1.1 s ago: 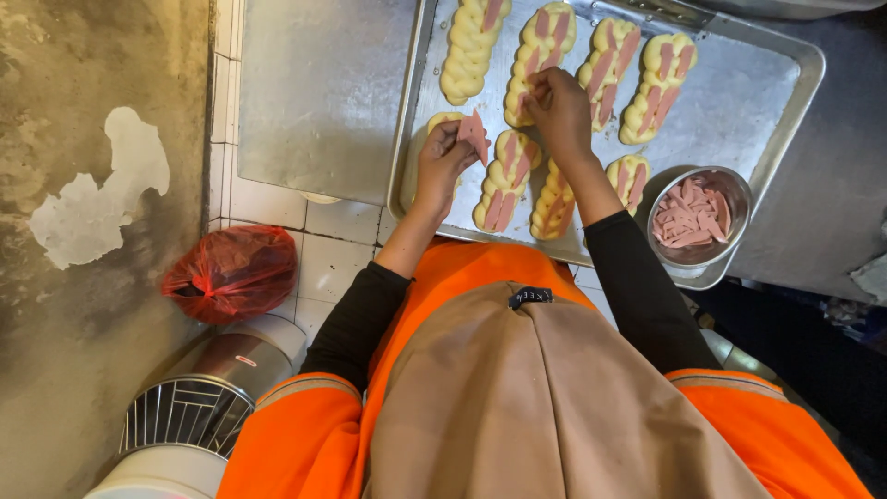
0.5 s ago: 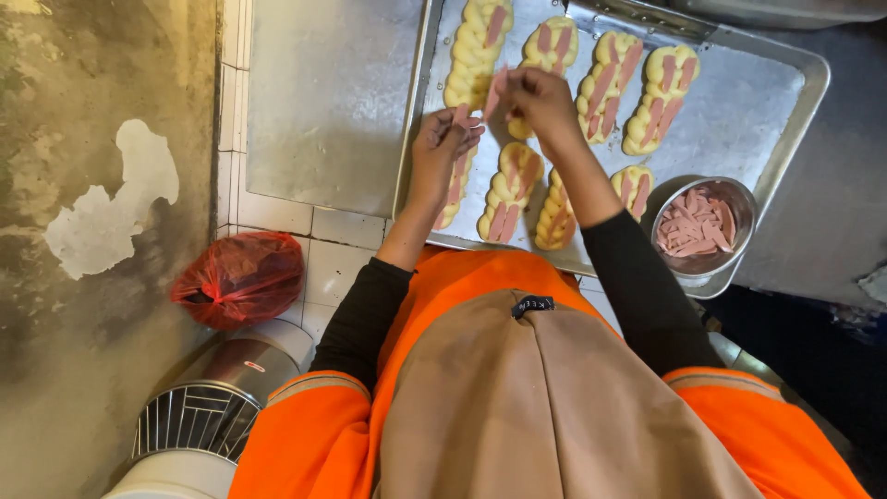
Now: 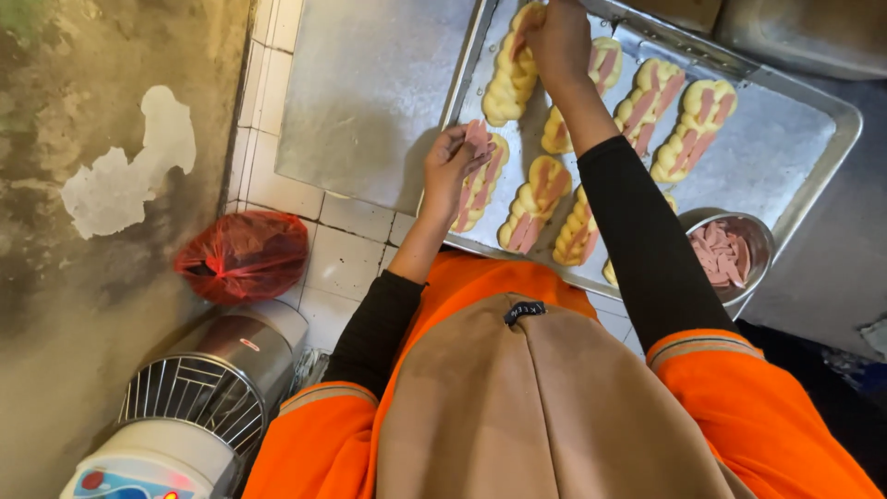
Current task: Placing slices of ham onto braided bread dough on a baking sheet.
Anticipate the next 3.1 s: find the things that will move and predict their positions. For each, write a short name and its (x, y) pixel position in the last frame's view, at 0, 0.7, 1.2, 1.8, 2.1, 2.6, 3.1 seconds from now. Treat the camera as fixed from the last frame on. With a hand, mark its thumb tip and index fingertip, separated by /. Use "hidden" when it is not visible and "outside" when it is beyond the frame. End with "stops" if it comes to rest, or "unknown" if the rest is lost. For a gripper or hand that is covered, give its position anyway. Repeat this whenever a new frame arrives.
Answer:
small bunch of ham slices: (477, 137) (554, 98) (556, 113) (551, 102) (540, 86) (539, 86) hidden
left hand: (470, 145)/(474, 131) (514, 91)/(514, 78) (514, 86)/(512, 86) (515, 85)/(511, 84) (511, 86)/(508, 85) (513, 88)/(512, 86) (530, 106)/(542, 81)
right hand: (537, 34)/(525, 43) (563, 98)/(564, 100) (563, 114)/(563, 114) (559, 102)/(556, 102) (547, 86)/(547, 79) (549, 90)/(551, 78) (554, 99)/(562, 84)

